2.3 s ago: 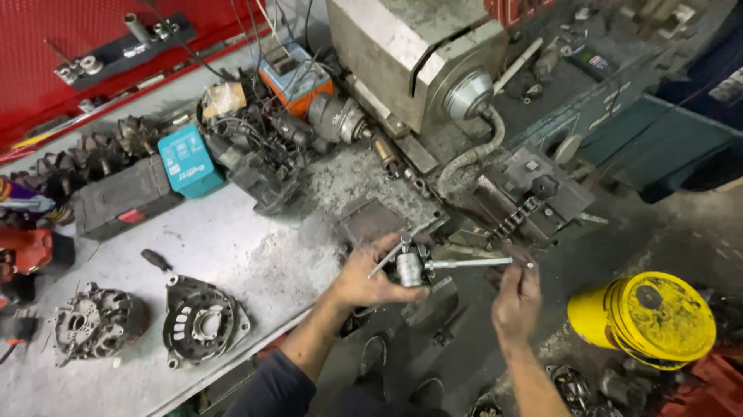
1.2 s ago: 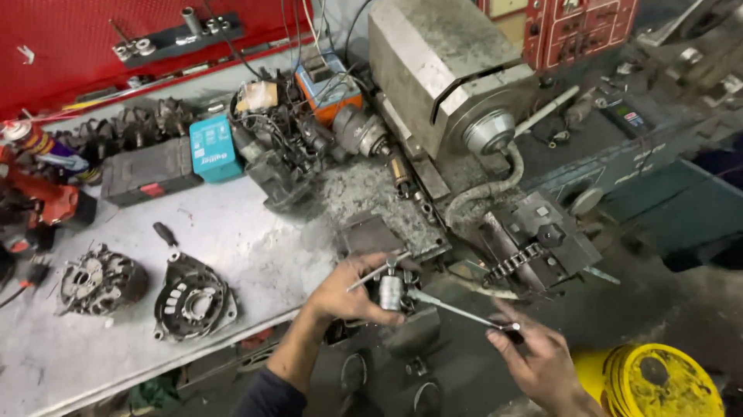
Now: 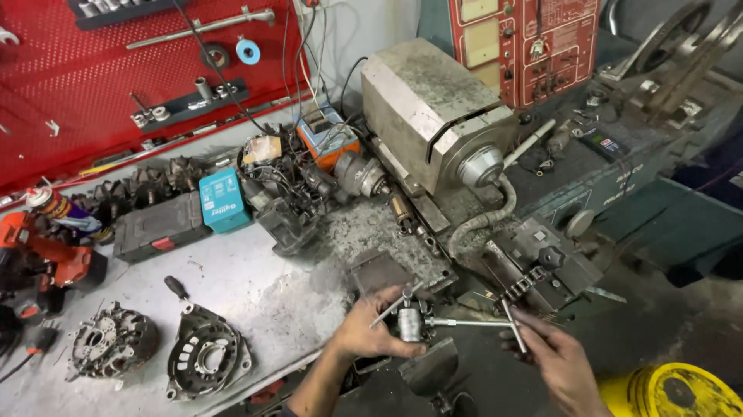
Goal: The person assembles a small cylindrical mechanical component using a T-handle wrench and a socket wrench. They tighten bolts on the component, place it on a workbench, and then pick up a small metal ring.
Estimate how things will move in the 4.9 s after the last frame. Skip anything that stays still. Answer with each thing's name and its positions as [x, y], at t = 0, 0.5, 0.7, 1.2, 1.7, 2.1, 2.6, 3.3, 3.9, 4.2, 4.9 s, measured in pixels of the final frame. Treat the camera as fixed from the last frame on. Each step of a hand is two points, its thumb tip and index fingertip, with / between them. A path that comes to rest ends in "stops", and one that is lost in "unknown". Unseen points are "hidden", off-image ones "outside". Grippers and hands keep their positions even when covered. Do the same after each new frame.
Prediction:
T-handle socket wrench: [472, 323] [475, 335] [475, 333] [477, 335] [480, 327] [473, 331] [477, 301] [474, 303] [474, 292] [475, 297] [476, 299]
right hand: [524, 331]/[516, 316] [522, 327]/[522, 348] [522, 332]/[524, 321] [523, 354]/[519, 351] [533, 354]/[530, 324] [512, 335]/[513, 334] [510, 312]/[505, 297] [493, 279]/[495, 297] [506, 276]/[494, 276] [525, 309]/[499, 277] [507, 286]/[509, 313]

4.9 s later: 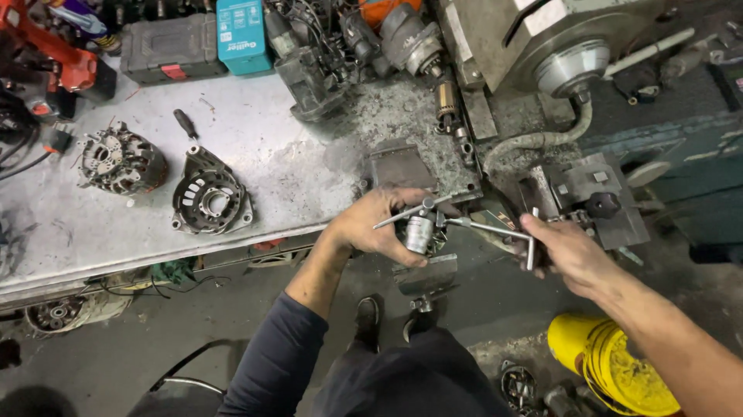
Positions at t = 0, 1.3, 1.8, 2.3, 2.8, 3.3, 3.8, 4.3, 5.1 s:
T-handle socket wrench: [491, 228] [532, 271] [309, 262] [270, 192] [278, 193] stops
silver cylindrical bearing puller with crossbar: [419, 232] [431, 234] [423, 231] [423, 231] [422, 231] [434, 219] [441, 220] [422, 235] [427, 226]
left hand: [419, 269]/[449, 212] [421, 280]/[431, 200] [261, 321]/[258, 303] [252, 354]/[251, 343] [367, 265]/[373, 200] [395, 232]/[415, 194] [400, 230]/[419, 192] [389, 278]/[408, 189] [424, 237]/[411, 200]
right hand: [532, 225]/[521, 253] [557, 275]/[554, 281] [310, 288]/[325, 268] [268, 227]/[276, 189] [342, 243]/[353, 199] [365, 185]/[403, 194] [393, 185]/[394, 167] [402, 217]/[368, 182] [410, 235]/[441, 198]

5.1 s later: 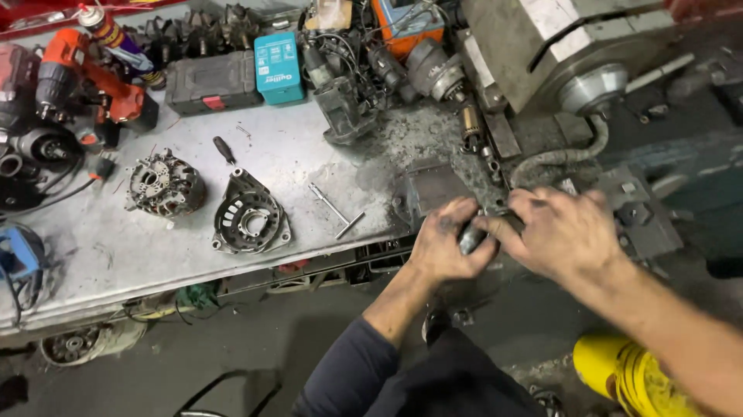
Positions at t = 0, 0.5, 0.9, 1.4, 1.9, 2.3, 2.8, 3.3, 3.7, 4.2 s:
silver cylindrical bearing puller with crossbar: [472, 235] [485, 238] [483, 247] [474, 256] [479, 245] [487, 245] [501, 226] [488, 230] [485, 226] [486, 223]
left hand: [489, 240]/[473, 207] [495, 268]/[475, 217] [467, 253]/[478, 214] [477, 260]/[472, 235] [462, 257]/[462, 236] [468, 255]/[472, 217] [474, 252]/[475, 206] [465, 244]/[472, 201] [462, 231]/[479, 199] [461, 221]/[475, 197]
right hand: [481, 237]/[504, 204] [496, 253]/[525, 231] [559, 272]/[493, 233] [468, 265]/[469, 236] [481, 241]/[433, 231] [510, 208]/[456, 217] [518, 249]/[545, 207] [480, 286]/[484, 224] [480, 270]/[486, 217] [439, 212]/[455, 195]

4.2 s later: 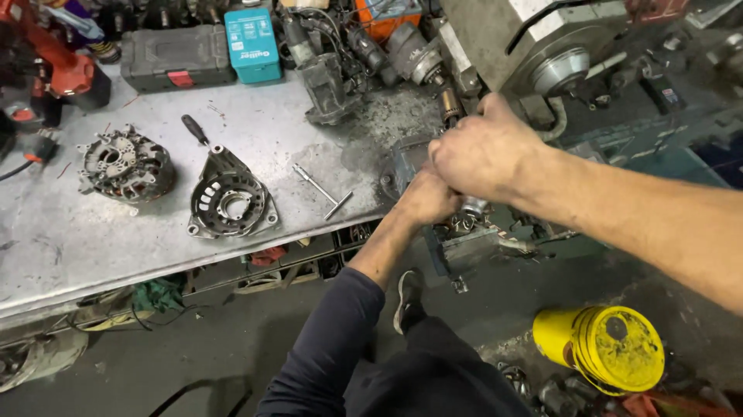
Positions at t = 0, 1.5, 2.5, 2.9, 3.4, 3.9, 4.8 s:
silver cylindrical bearing puller with crossbar: [474, 204] [477, 224] [476, 220] [483, 221] [482, 213] [483, 215] [497, 207]
left hand: [457, 198]/[468, 175] [455, 226]/[458, 189] [462, 210]/[466, 189] [471, 219]/[474, 191] [465, 229]/[457, 195] [467, 223]/[459, 188] [482, 213]/[482, 172]
right hand: [451, 180]/[463, 165] [513, 220]/[522, 185] [488, 230]/[490, 191] [453, 185]/[468, 176] [517, 192]/[460, 189] [521, 198]/[485, 175] [518, 243]/[520, 186]

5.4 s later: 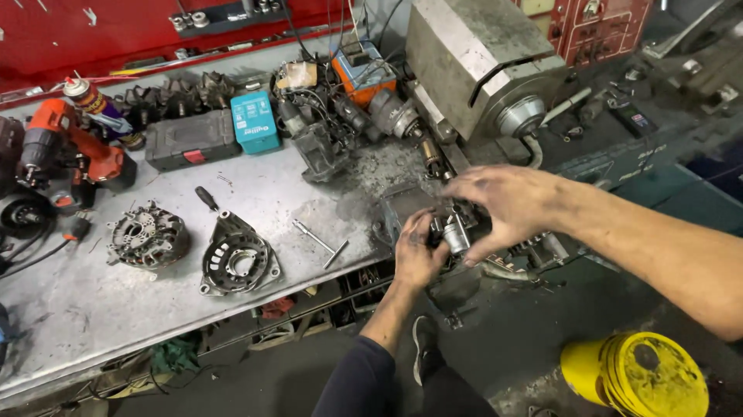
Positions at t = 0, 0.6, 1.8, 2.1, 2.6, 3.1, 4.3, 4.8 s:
silver cylindrical bearing puller with crossbar: [455, 236] [440, 233] [458, 232] [449, 227] [442, 227] [426, 231] [440, 230] [440, 229]
left hand: [445, 243]/[438, 215] [446, 238]/[434, 212] [450, 245]/[441, 215] [443, 237]/[432, 207] [440, 240]/[426, 210] [432, 245]/[426, 216] [431, 245]/[426, 219] [431, 238]/[416, 208]
right hand: [475, 264]/[442, 196] [460, 250]/[451, 231] [480, 194]/[427, 199] [473, 211]/[445, 186] [408, 273]/[437, 229] [423, 261]/[446, 229] [439, 265]/[439, 262] [427, 166]/[440, 166]

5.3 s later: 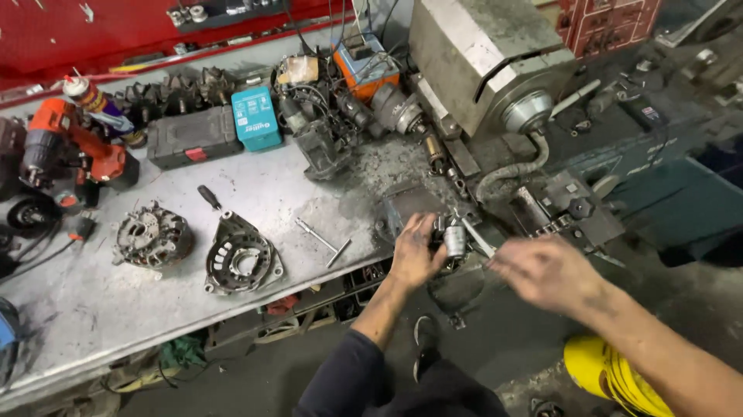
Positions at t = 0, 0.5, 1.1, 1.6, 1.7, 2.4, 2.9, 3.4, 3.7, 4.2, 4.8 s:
T-handle socket wrench: [318, 236] [318, 236] [318, 236] [318, 236] [318, 236] [318, 236] [318, 236] [318, 236] [328, 252] [383, 349] [417, 380]
silver cylindrical bearing puller with crossbar: [454, 239] [462, 241] [461, 224] [457, 235] [458, 235] [434, 223] [416, 214] [291, 368] [264, 415] [292, 371] [322, 352]
left hand: [444, 248]/[434, 214] [448, 248]/[436, 217] [447, 254]/[451, 233] [440, 241]/[440, 208] [442, 240]/[442, 207] [445, 246]/[445, 233] [414, 230]/[404, 190] [269, 357]/[302, 352] [234, 416]/[269, 396] [259, 371]/[283, 347] [308, 357]/[321, 322]
right hand: [501, 268]/[496, 259] [441, 182]/[442, 156] [440, 246]/[436, 228] [493, 179]/[507, 173] [511, 189]/[523, 196] [430, 217]/[444, 212] [471, 246]/[476, 229] [347, 316]/[345, 280] [343, 289]/[333, 273] [403, 353]/[417, 352] [430, 385]/[462, 384]

